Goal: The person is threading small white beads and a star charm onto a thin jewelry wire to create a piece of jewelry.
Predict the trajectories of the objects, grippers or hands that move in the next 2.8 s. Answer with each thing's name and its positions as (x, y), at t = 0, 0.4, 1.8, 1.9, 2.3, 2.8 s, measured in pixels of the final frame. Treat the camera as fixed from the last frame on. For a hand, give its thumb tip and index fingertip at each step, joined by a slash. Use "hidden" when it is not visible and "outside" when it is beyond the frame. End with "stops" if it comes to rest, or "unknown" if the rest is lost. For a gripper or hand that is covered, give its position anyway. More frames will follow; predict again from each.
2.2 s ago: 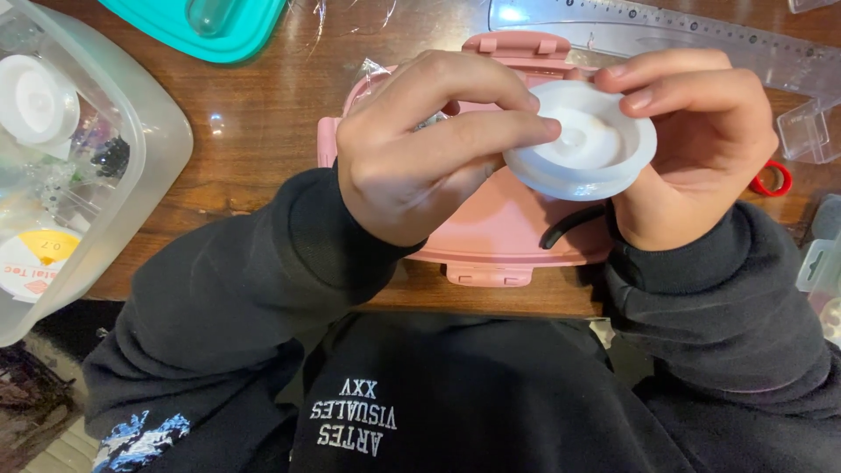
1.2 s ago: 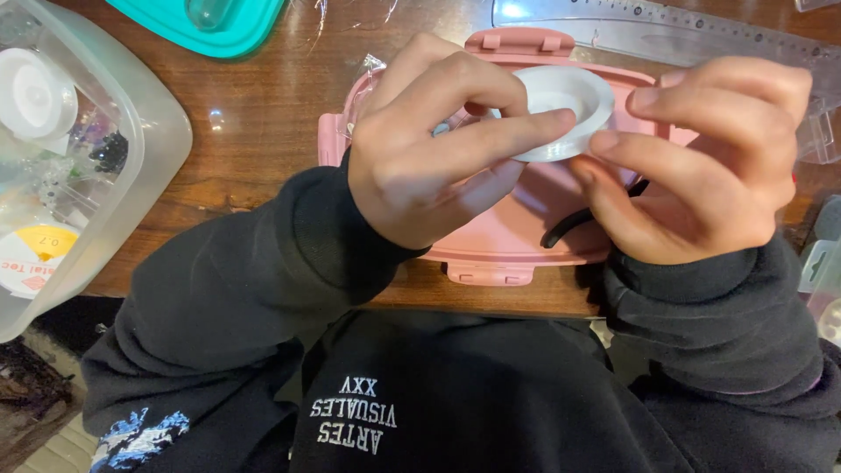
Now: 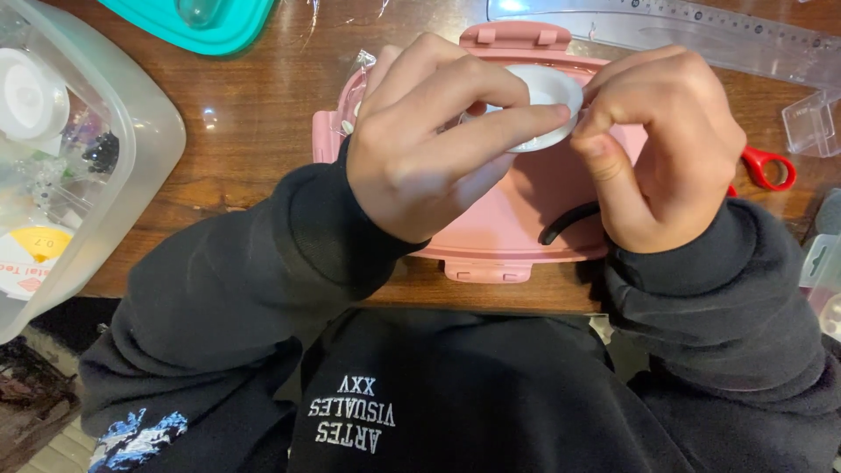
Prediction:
white spool of clear cord: (530, 108) (520, 111) (494, 125) (493, 127) (500, 192) (510, 229)
left hand: (528, 99)/(559, 109) (521, 117)/(553, 95) (502, 137)/(549, 71) (517, 139)/(548, 60) (523, 229)/(571, 173) (520, 273)/(559, 165)
right hand: (590, 129)/(582, 131) (540, 144)/(502, 149) unknown

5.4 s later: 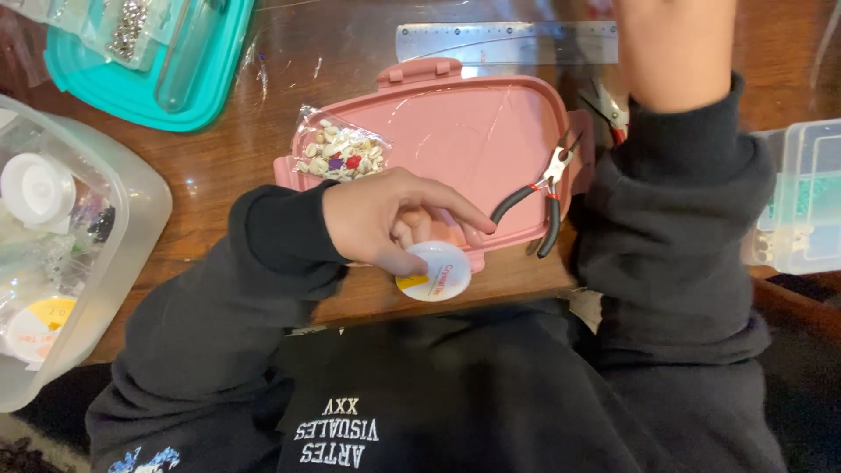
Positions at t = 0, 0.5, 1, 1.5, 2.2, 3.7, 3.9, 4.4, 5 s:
white spool of clear cord: (434, 271) (433, 256) (360, 199) (415, 253) (419, 263) (673, 13) (679, 12) (693, 8) (693, 8)
red-handled scissors: (616, 124) (616, 124) (630, 155) (645, 250) (500, 266) (621, 173) stops
left hand: (426, 259)/(488, 223) (413, 258)/(484, 185) (353, 214)/(379, 68) (393, 263)/(459, 159) (395, 272)/(474, 165) (454, 217)/(464, 190) (432, 235)/(437, 238) (405, 203)/(407, 187) (339, 179)/(346, 117)

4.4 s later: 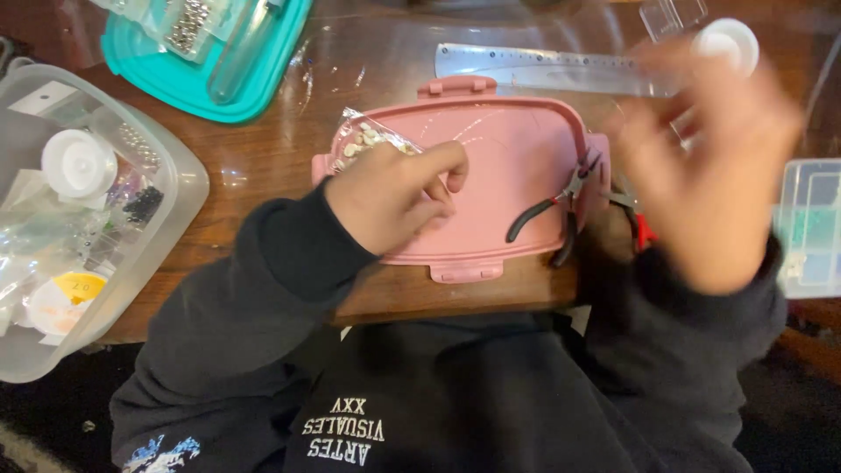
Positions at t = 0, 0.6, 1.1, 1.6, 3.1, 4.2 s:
clear bag of shell beads: (368, 142) (379, 159) (398, 161) (415, 146) (428, 171) (409, 164)
left hand: (437, 207)/(444, 191) (372, 180)/(387, 123) (378, 172)/(378, 136) (408, 132)/(441, 125) (424, 143)/(450, 137) (400, 112)/(439, 134)
right hand: (628, 112)/(632, 79) (524, 174)/(504, 148) (475, 150)/(476, 133) (465, 123)/(461, 102) (440, 161)/(452, 156) (452, 173)/(448, 188)

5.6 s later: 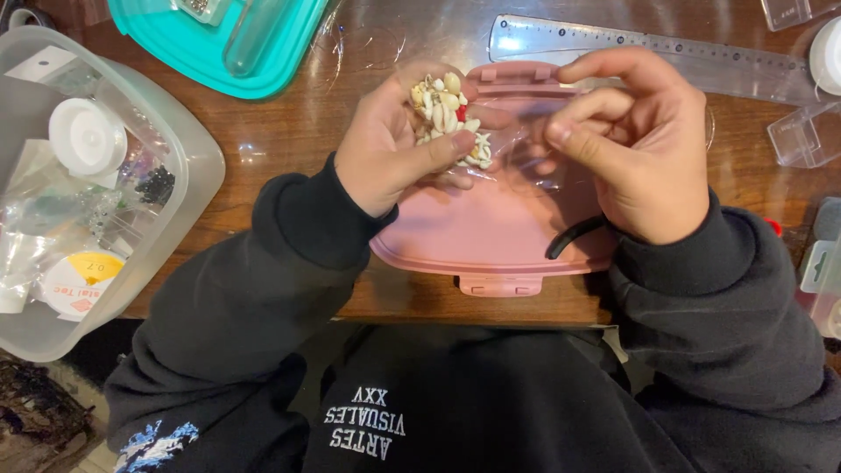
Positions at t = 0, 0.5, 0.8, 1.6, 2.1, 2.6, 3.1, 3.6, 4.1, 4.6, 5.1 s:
clear bag of shell beads: (455, 124) (456, 122) (458, 125) (475, 142) (472, 139) (469, 142) (469, 142) (404, 27) (454, 35) stops
white star charm: hidden hidden hidden hidden hidden hidden hidden (607, 83) (739, 20) (690, 51) (654, 64)
left hand: (469, 141)/(458, 91) (472, 143)/(463, 97) (474, 142)/(464, 96) (463, 124)/(485, 100) (454, 114)/(474, 106) (452, 117)/(470, 105) (456, 117)/(473, 109) outside outside (483, 156)/(474, 168) (489, 160)/(476, 168)
right hand: (546, 129)/(570, 79) (542, 117)/(622, 79) (532, 105)/(560, 113) (542, 121)/(547, 136) (515, 156)/(527, 144) (509, 176)/(509, 146) (515, 149)/(516, 150) (639, 69)/(621, 68) (772, 12)/(757, 41) (720, 42)/(704, 42) (671, 48)/(666, 54)

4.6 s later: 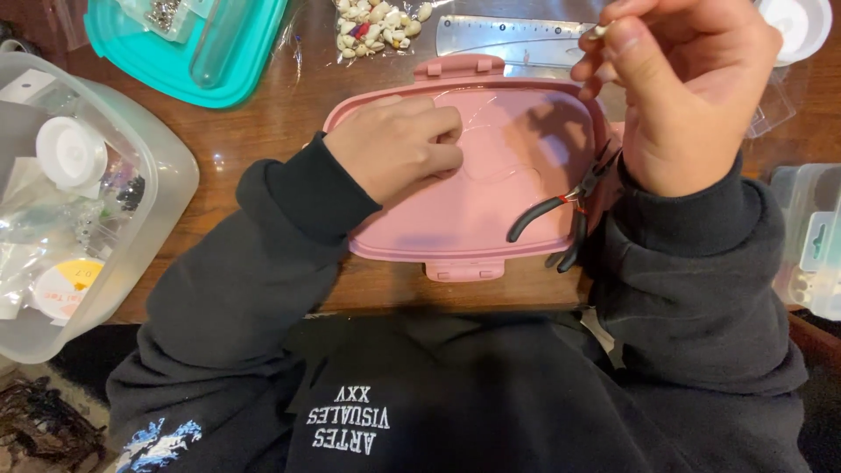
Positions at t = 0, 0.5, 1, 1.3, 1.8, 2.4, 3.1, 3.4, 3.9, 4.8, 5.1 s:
white star charm: (598, 32) (571, 47) (561, 56) (558, 61) (559, 60) (468, 132) (462, 135) (460, 135) (456, 136) (451, 141) (450, 145)
length of thin clear cord: (476, 131) (476, 131) (467, 139) (474, 134) (474, 131) (440, 142) (442, 136) (445, 136) (459, 151) stops
left hand: (442, 149)/(434, 161) (446, 152)/(434, 160) (426, 143)/(418, 164) (428, 141)/(437, 157) (440, 143)/(442, 149) (451, 152)/(417, 140) (447, 142)/(415, 136) (446, 137)/(405, 134) (447, 142)/(399, 130) (451, 148)/(393, 132) (453, 152)/(389, 119)
right hand: (617, 20)/(613, 22) (580, 30)/(582, 37) (571, 43)/(572, 44) (568, 46)/(570, 48) (568, 45)/(566, 49) (473, 128)/(466, 117) (467, 130)/(463, 119) (464, 127)/(462, 121) (461, 133)/(465, 117) (458, 141)/(462, 124) (458, 146)/(464, 120)

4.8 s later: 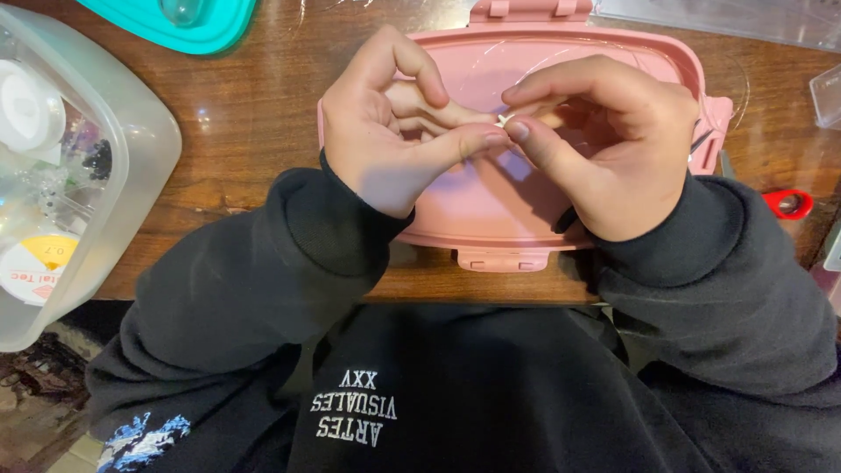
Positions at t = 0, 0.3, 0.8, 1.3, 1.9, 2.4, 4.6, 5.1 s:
white star charm: (503, 121) (501, 124) (499, 127) (499, 145) (476, 101) (472, 98) (474, 174) (500, 151)
length of thin clear cord: (510, 137) (509, 136) (509, 133) (553, 115) (539, 85) (529, 76) (564, 101) (530, 161)
left hand: (505, 131)/(431, 107) (506, 136)/(427, 90) (503, 131)/(434, 96) (486, 151)/(491, 160) (469, 107)/(471, 116) (468, 106)/(468, 119) (477, 165)/(467, 172) (503, 157)/(502, 161)
right hand: (509, 118)/(517, 97) (507, 124)/(518, 91) (505, 125)/(515, 123) (651, 40)/(665, 51) (677, 22)/(659, 46) outside/(831, 24) (763, 23)/outside (551, 161)/(556, 172)

